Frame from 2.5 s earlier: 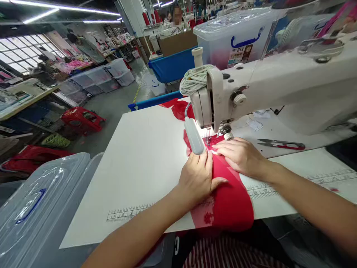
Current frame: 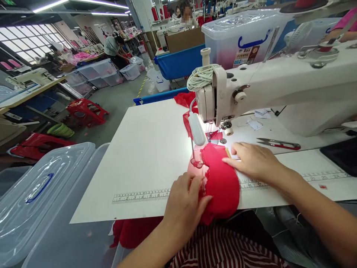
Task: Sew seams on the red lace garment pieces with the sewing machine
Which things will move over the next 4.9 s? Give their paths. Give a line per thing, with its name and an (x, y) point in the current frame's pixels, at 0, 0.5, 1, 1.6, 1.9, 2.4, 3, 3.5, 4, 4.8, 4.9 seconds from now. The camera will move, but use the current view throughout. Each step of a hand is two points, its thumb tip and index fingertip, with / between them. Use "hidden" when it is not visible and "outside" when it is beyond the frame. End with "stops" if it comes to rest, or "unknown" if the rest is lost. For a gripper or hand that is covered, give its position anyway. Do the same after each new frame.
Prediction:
red lace and mesh garment piece: (216, 182) (215, 178) (211, 179) (208, 184) (207, 187) (207, 184) (214, 178) (216, 173) (217, 173) (219, 183) (220, 182)
left hand: (203, 189)/(203, 179) (212, 200)/(207, 191) (226, 204)/(215, 200) (208, 190)/(208, 195) (208, 168)/(201, 165) (208, 161)/(204, 158) (191, 172)/(200, 170) (222, 201)/(226, 200) (218, 201)/(218, 192) (225, 196)/(242, 220) (225, 200)/(242, 224)
right hand: (225, 155)/(233, 156) (233, 172)/(236, 174) (222, 174)/(224, 168) (216, 171)/(212, 167) (210, 182)/(210, 175) (210, 189)/(215, 184) (229, 176)/(226, 180) (227, 178)/(225, 174) (230, 172)/(228, 169) unknown

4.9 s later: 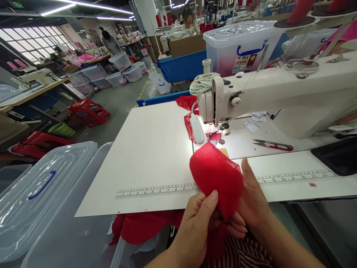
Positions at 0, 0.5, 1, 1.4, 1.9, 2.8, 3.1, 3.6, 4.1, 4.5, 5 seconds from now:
left hand: (221, 190)/(235, 212) (211, 178)/(207, 191) (211, 157)/(207, 154) (202, 158)/(210, 158) (208, 159)/(208, 161) (199, 154)/(206, 154) (201, 145)/(197, 146) (206, 152)/(212, 150) (207, 151)/(210, 149) (204, 151)/(209, 147) (204, 151)/(208, 146)
right hand: (237, 158)/(222, 185) (226, 172)/(217, 155) (221, 159)/(223, 157) (219, 146)/(217, 140) (219, 147)/(221, 148) (220, 156)/(211, 155) (224, 154)/(210, 154) (224, 154)/(212, 154) (225, 153)/(212, 153) (224, 151)/(215, 155) (224, 149)/(214, 151)

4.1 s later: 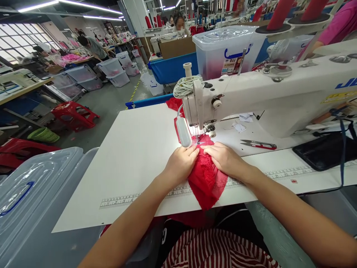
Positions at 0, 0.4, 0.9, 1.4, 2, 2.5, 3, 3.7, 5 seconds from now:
red lace and mesh garment piece: (207, 175) (207, 176) (208, 175) (208, 175) (209, 174) (209, 173) (211, 172) (212, 171) (209, 165)
left hand: (196, 155)/(199, 152) (193, 155)/(198, 150) (193, 154)/(198, 149) (193, 154)/(198, 149) (191, 154)/(198, 147) (192, 155)/(199, 150) (205, 165)/(201, 157) (207, 174)/(202, 158) (208, 170)/(199, 155)
right hand: (214, 155)/(202, 156) (213, 154)/(204, 158) (213, 152)/(203, 154) (212, 151)/(203, 154) (213, 150)/(203, 153) (213, 149)/(201, 150) (222, 159)/(210, 162) (212, 154)/(209, 159) (219, 151)/(205, 153)

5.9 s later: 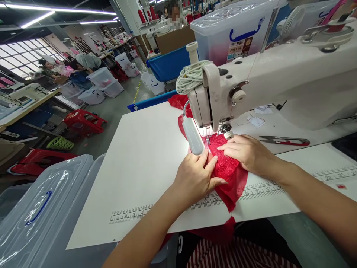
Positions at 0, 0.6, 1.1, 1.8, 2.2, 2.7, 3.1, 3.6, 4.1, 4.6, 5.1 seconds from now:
red lace and mesh garment piece: (226, 170) (224, 167) (223, 165) (223, 166) (222, 163) (222, 163) (221, 162) (220, 161) (221, 160) (219, 158) (214, 158)
left hand: (226, 181)/(215, 157) (227, 179)/(213, 154) (229, 182)/(214, 159) (228, 184)/(215, 157) (227, 180)/(212, 153) (231, 188)/(214, 161) (229, 179)/(213, 159) (226, 181)/(212, 157) (227, 181)/(215, 156) (223, 176)/(212, 152) (208, 154)/(203, 148)
right hand: (236, 150)/(227, 158) (240, 152)/(221, 154) (242, 156)/(234, 163) (239, 153)/(236, 162) (241, 152)/(234, 160) (239, 153)/(222, 155) (238, 156)/(231, 162) (240, 155)/(231, 162) (241, 154)/(232, 161) (242, 151)/(232, 158) (240, 150)/(231, 158)

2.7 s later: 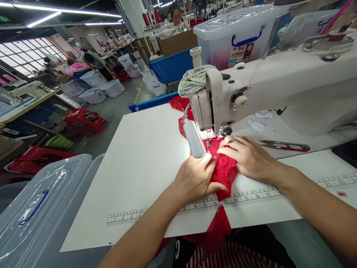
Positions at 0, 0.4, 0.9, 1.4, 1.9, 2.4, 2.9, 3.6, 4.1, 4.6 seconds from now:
red lace and mesh garment piece: (222, 166) (221, 165) (221, 165) (221, 164) (220, 161) (214, 161) (214, 161) (213, 161) (218, 163) (219, 161)
red lace and mesh garment piece: (216, 231) (216, 231) (216, 231) (216, 231) (216, 231) (216, 231) (216, 231) (277, 241) (242, 217) (242, 217)
left hand: (231, 192)/(215, 165) (230, 183)/(213, 162) (226, 185)/(213, 160) (227, 185)/(215, 159) (223, 179)/(213, 155) (209, 157)/(203, 151) (191, 190)/(190, 188) outside (207, 178)/(209, 181) (209, 166)/(210, 173)
right hand: (239, 157)/(222, 158) (239, 160)/(231, 166) (240, 159)/(231, 165) (242, 158)/(233, 165) (242, 154)/(233, 162) (241, 154)/(231, 162) (239, 155)/(226, 159) (235, 163)/(223, 166) (238, 164)/(224, 167) (236, 166)/(231, 168)

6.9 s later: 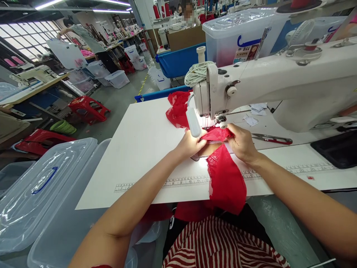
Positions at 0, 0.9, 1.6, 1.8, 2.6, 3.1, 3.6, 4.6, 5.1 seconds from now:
red lace and mesh garment piece: (215, 135) (215, 144) (214, 145) (214, 145) (213, 144) (213, 143) (211, 136) (211, 140) (212, 141)
red lace and mesh garment piece: (227, 180) (227, 180) (227, 180) (227, 180) (227, 180) (227, 180) (221, 172) (221, 179) (221, 179)
left hand: (202, 138)/(204, 142) (216, 160)/(209, 146) (214, 159)/(206, 145) (213, 157)/(205, 145) (214, 161)/(205, 145) (209, 154)/(202, 153) (205, 146)/(208, 146) (217, 153)/(205, 154) (214, 157)/(211, 152)
right hand: (227, 134)/(225, 136) (229, 145)/(219, 150) (227, 150)/(219, 150) (227, 149)/(218, 149) (229, 148)/(214, 145) (219, 148)/(215, 149) (214, 140)/(215, 150) (230, 144)/(219, 145) (227, 148)/(223, 154)

